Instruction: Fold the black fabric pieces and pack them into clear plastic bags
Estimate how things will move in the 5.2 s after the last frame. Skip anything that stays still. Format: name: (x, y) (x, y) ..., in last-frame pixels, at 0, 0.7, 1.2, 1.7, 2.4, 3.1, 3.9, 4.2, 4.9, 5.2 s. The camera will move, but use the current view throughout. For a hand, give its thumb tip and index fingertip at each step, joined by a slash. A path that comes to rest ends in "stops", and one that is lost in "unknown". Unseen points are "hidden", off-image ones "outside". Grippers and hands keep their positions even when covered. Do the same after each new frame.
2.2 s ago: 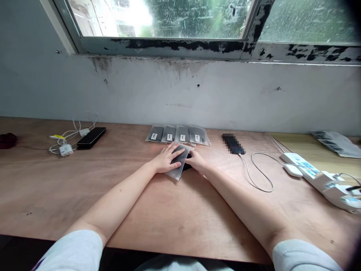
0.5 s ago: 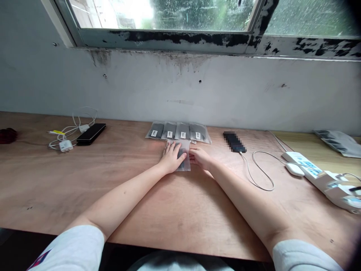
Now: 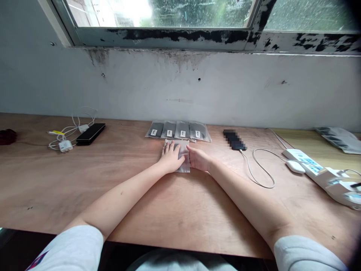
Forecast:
clear plastic zip bag with white label: (178, 157) (177, 163) (179, 161) (178, 161) (176, 160) (176, 160) (175, 157) (175, 148) (205, 130) (205, 130)
left hand: (185, 156)/(179, 144) (189, 162)/(188, 153) (190, 160)/(188, 147) (187, 157)/(187, 149) (185, 157)/(184, 148) (183, 156)/(184, 147) (165, 137)/(168, 134) (152, 138)/(151, 130) (162, 141)/(160, 134) (164, 141)/(161, 134)
right hand: (186, 145)/(180, 155) (190, 146)/(187, 145) (190, 146)/(188, 146) (191, 155)/(191, 157) (186, 158)/(183, 143) (188, 173)/(179, 146) (176, 175)/(171, 155) (179, 154)/(175, 153) (202, 140)/(206, 131) (200, 141)/(203, 132)

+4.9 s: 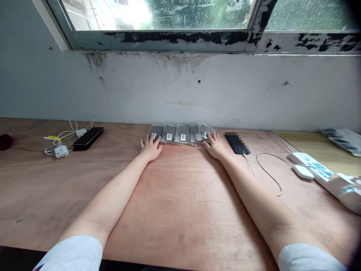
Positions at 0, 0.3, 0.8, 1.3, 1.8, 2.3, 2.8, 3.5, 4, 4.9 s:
clear plastic zip bag with white label: (206, 133) (206, 133) (199, 131) (197, 132) (202, 133) stops
clear plastic zip bag with white label: (155, 133) (155, 133) (158, 132) (157, 132) (154, 133) (152, 148) (153, 148) (169, 176) (185, 164) (187, 167)
clear plastic zip bag with white label: (195, 133) (195, 133) (189, 132) stops
left hand: (161, 145)/(159, 137) (163, 145)/(161, 138) (169, 146)/(165, 139) (164, 144)/(164, 140) (160, 145)/(159, 143) (176, 171)/(164, 172) (163, 149)/(155, 138) (176, 195)/(180, 170) (196, 179)/(195, 158) (189, 172)/(191, 160)
right hand: (203, 143)/(207, 134) (201, 145)/(204, 135) (193, 145)/(197, 135) (192, 143)/(197, 133) (198, 140)/(202, 134) (198, 140)/(201, 135) (198, 141)/(200, 135) (199, 141)/(201, 135) (191, 171)/(189, 162) (192, 193)/(183, 161)

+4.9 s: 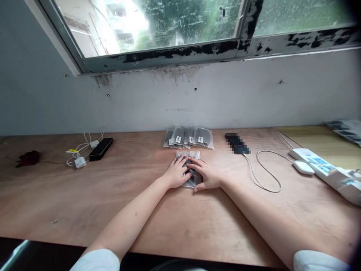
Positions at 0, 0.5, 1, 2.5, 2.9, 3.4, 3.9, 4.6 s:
right hand: (195, 194)/(185, 165) (194, 194)/(186, 163) (195, 193)/(186, 162) (193, 190)/(185, 166) (193, 189)/(185, 166) stops

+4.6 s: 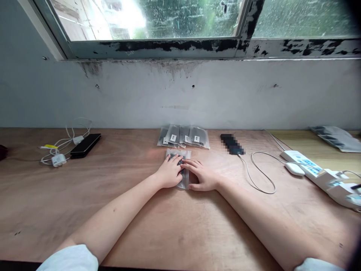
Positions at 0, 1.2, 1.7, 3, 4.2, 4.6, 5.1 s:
clear plastic zip bag with white label: (178, 169) (178, 170) (177, 169) (179, 171) (182, 176) (182, 176) (183, 173)
left hand: (181, 174)/(185, 165) (183, 189)/(188, 162) (185, 189)/(186, 164) (185, 185)/(184, 162) unknown
right hand: (189, 188)/(180, 166) (192, 178)/(179, 167) (190, 170)/(184, 161) (193, 169)/(188, 170) (198, 164)/(192, 163) (198, 163)/(193, 163) (200, 161)/(195, 162)

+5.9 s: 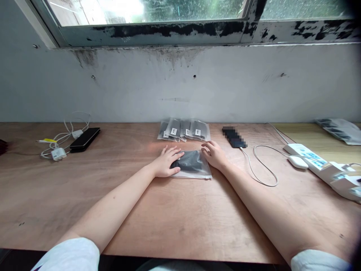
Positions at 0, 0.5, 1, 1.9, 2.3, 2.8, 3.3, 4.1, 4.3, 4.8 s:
clear plastic zip bag with white label: (191, 163) (189, 163) (191, 156) (196, 160) (195, 162) (195, 163) (201, 160) (211, 163) (212, 164) (219, 163)
black fabric piece: hidden (189, 161) (192, 154) (186, 162) (185, 164) (182, 163) (182, 164) (183, 158) (180, 156) (186, 160)
left hand: (179, 169)/(185, 154) (182, 165)/(183, 150) (179, 158)/(176, 141) (184, 168)/(183, 146) (187, 169)/(181, 146) (173, 164)/(180, 145) (172, 165)/(184, 150) (174, 165)/(188, 161) (178, 160)/(183, 152) (187, 180)/(187, 163)
right hand: (203, 148)/(200, 148) (200, 151)/(203, 158) (204, 145)/(203, 150) (204, 145)/(211, 154) (191, 159)/(187, 147) (190, 161)/(190, 148) (196, 153)/(199, 148) (198, 155)/(200, 147) (203, 151)/(201, 145) (200, 155)/(193, 150)

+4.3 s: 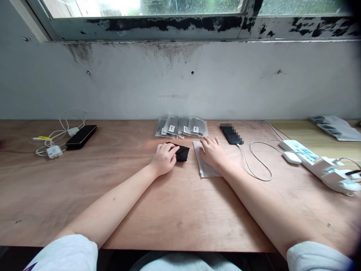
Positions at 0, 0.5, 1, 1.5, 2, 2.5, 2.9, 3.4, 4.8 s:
clear plastic zip bag with white label: (209, 160) (216, 159) stops
black fabric piece: (178, 153) (184, 157) (180, 158) (181, 160) (182, 153) (179, 150) (177, 162) (186, 176) (181, 177)
left hand: (176, 156)/(181, 149) (185, 176)/(185, 159) (170, 152)/(173, 153) (174, 148)/(176, 149) (169, 148)/(167, 142) (166, 153)/(169, 148) (168, 143)/(169, 143) (184, 148)/(189, 151) (181, 159)/(177, 146)
right hand: (201, 148)/(199, 142) (197, 152)/(191, 146) (198, 154)/(190, 146) (196, 164)/(184, 155) (198, 149)/(200, 145) (185, 165)/(189, 163) (179, 166)/(176, 156) (178, 159)/(184, 141) (184, 163)/(185, 150)

